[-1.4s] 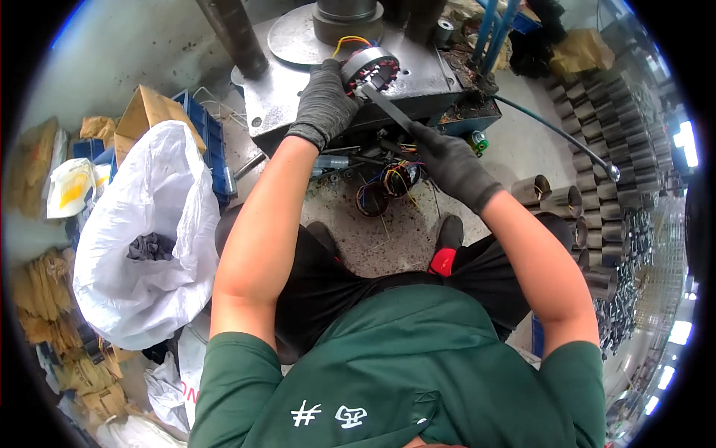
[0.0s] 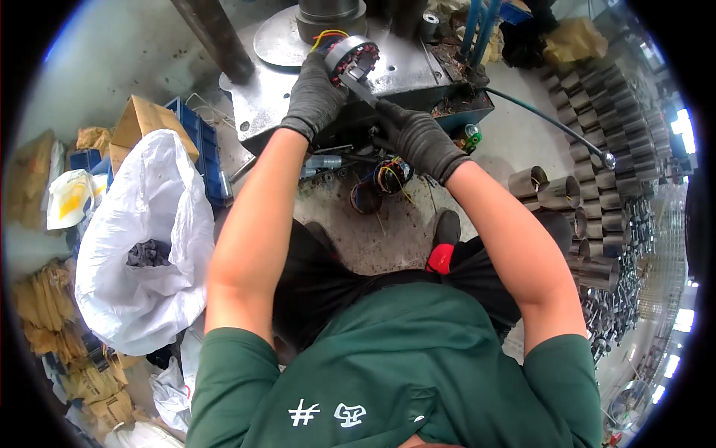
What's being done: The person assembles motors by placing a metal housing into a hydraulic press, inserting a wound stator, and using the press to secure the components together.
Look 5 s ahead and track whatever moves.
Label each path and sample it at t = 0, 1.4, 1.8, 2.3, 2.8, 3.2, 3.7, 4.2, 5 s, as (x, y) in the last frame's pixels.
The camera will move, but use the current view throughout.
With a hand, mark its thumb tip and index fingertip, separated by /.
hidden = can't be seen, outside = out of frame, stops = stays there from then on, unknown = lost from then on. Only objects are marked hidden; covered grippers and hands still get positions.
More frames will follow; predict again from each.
wound stator with coloured wires: (352, 60) (364, 66) (365, 66) (365, 68) (370, 64) (368, 65) (374, 70) (358, 74) (345, 75)
flat file with black and yellow handle: (380, 108) (393, 110) (401, 106) (395, 111) (405, 111) (409, 113) (409, 113) (409, 126) (419, 144)
left hand: (347, 81)/(329, 57) (359, 90)/(339, 56) (357, 91)/(338, 61) (363, 94)/(338, 56) (360, 90)/(339, 58) (359, 89)/(338, 58) (363, 94)/(343, 62) (353, 102)/(333, 68) (340, 100)/(321, 74)
right hand: (385, 127)/(376, 106) (400, 134)/(389, 116) (420, 131)/(407, 111) (413, 133)/(399, 113) (425, 136)/(407, 118) (427, 140)/(408, 114) (424, 139)/(407, 112) (427, 154)/(418, 137) (432, 160)/(423, 146)

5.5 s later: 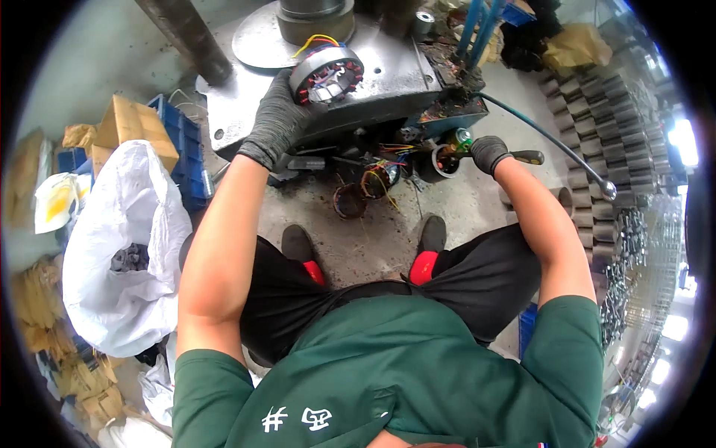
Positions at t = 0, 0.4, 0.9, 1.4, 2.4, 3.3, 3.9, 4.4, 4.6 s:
wound stator with coloured wires: (327, 76) (327, 80) (348, 81) (384, 73) (418, 91) (411, 104) (410, 109) (413, 114) (414, 119)
flat file with black and yellow handle: (503, 155) (477, 127) (494, 139) stops
left hand: (328, 105)/(304, 73) (315, 107)/(297, 75) (352, 106)/(335, 65) (380, 110)/(359, 71) (410, 138)/(395, 59) (384, 96)/(399, 74) (388, 95)/(384, 68) (401, 106)/(396, 67) (398, 104)/(399, 69)
right hand: (479, 153)/(480, 154) (443, 160)/(435, 150) (386, 121)/(383, 86) (408, 95)/(399, 71) (472, 65)/(412, 58) (457, 74)/(401, 73) (458, 76)/(400, 75) (461, 80)/(406, 80) (459, 83)/(405, 82)

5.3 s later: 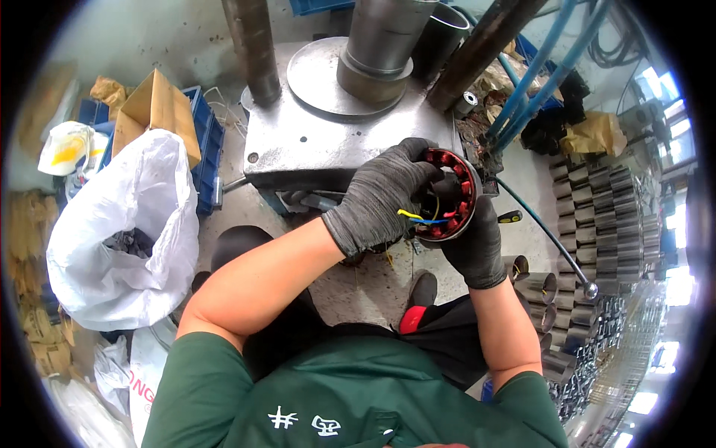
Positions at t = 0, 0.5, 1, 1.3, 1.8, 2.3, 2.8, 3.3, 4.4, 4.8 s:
wound stator with coloured wires: (443, 195) (463, 203) (462, 210) (460, 103) outside outside outside outside outside outside
left hand: (433, 188)/(438, 158) (429, 247)/(463, 183) (439, 232)/(449, 169) (446, 148)/(460, 83) outside (398, 4)/outside (397, 7)/outside (414, 9)/outside (225, 252)/(218, 238) (251, 342)/(241, 336)
right hand: (489, 192)/(440, 171) (527, 190)/(460, 164) (523, 197)/(449, 164) (518, 149)/(474, 139) (462, 145)/(438, 151) (455, 150)/(427, 156) (441, 157)/(420, 168) (447, 163)/(425, 170) (492, 217)/(488, 206) (474, 232)/(469, 227)

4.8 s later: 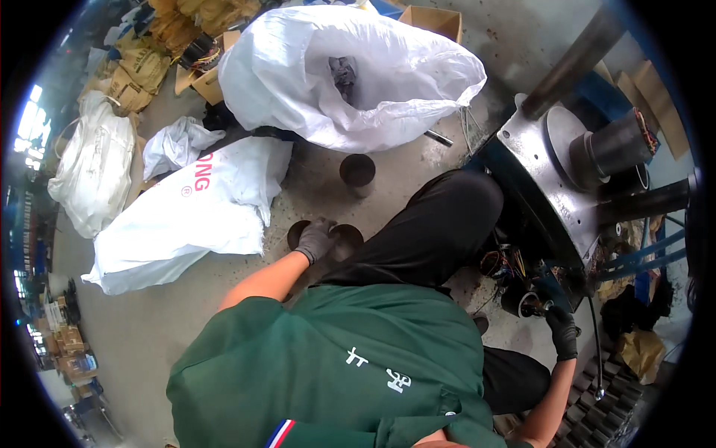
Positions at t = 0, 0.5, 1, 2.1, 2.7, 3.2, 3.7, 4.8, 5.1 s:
shiny steel motor housing: (358, 175) (357, 172) (439, 136) (649, 98) (657, 116) (655, 113) (657, 120) (659, 126) (659, 126)
press lever with ball knob: (596, 342) (598, 348) (621, 322) (626, 328) (623, 332) (622, 330) (614, 339) (582, 340) (581, 339)
left hand: (340, 233)/(336, 222) (359, 185)/(356, 164) (415, 131)/(411, 122) (646, 69)/(635, 62) unknown
right hand: (549, 319)/(549, 312) (594, 400)/(604, 399) (649, 344)/(653, 345) (652, 341)/(656, 343) (650, 345)/(652, 344) (649, 349)/(651, 346) (636, 352)/(640, 349) (553, 381)/(555, 388) (559, 382)/(558, 388)

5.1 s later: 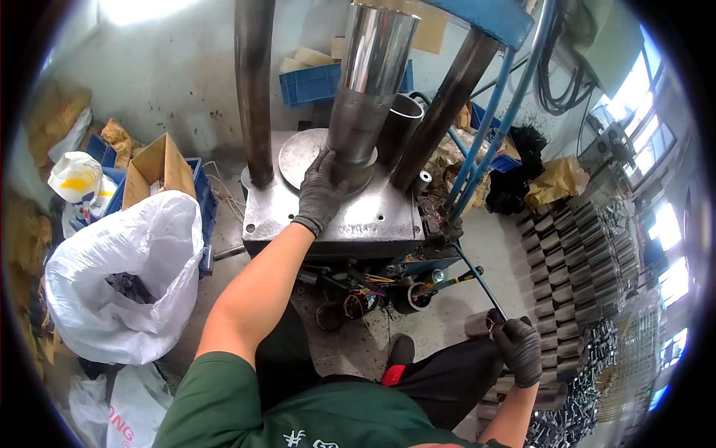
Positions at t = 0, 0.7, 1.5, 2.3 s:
press lever with ball knob: (481, 283) (483, 283) (483, 281) (486, 267)
right hand: (498, 331)/(505, 333) (504, 332)/(509, 333) (512, 329)/(504, 324) (521, 312)/(517, 293)

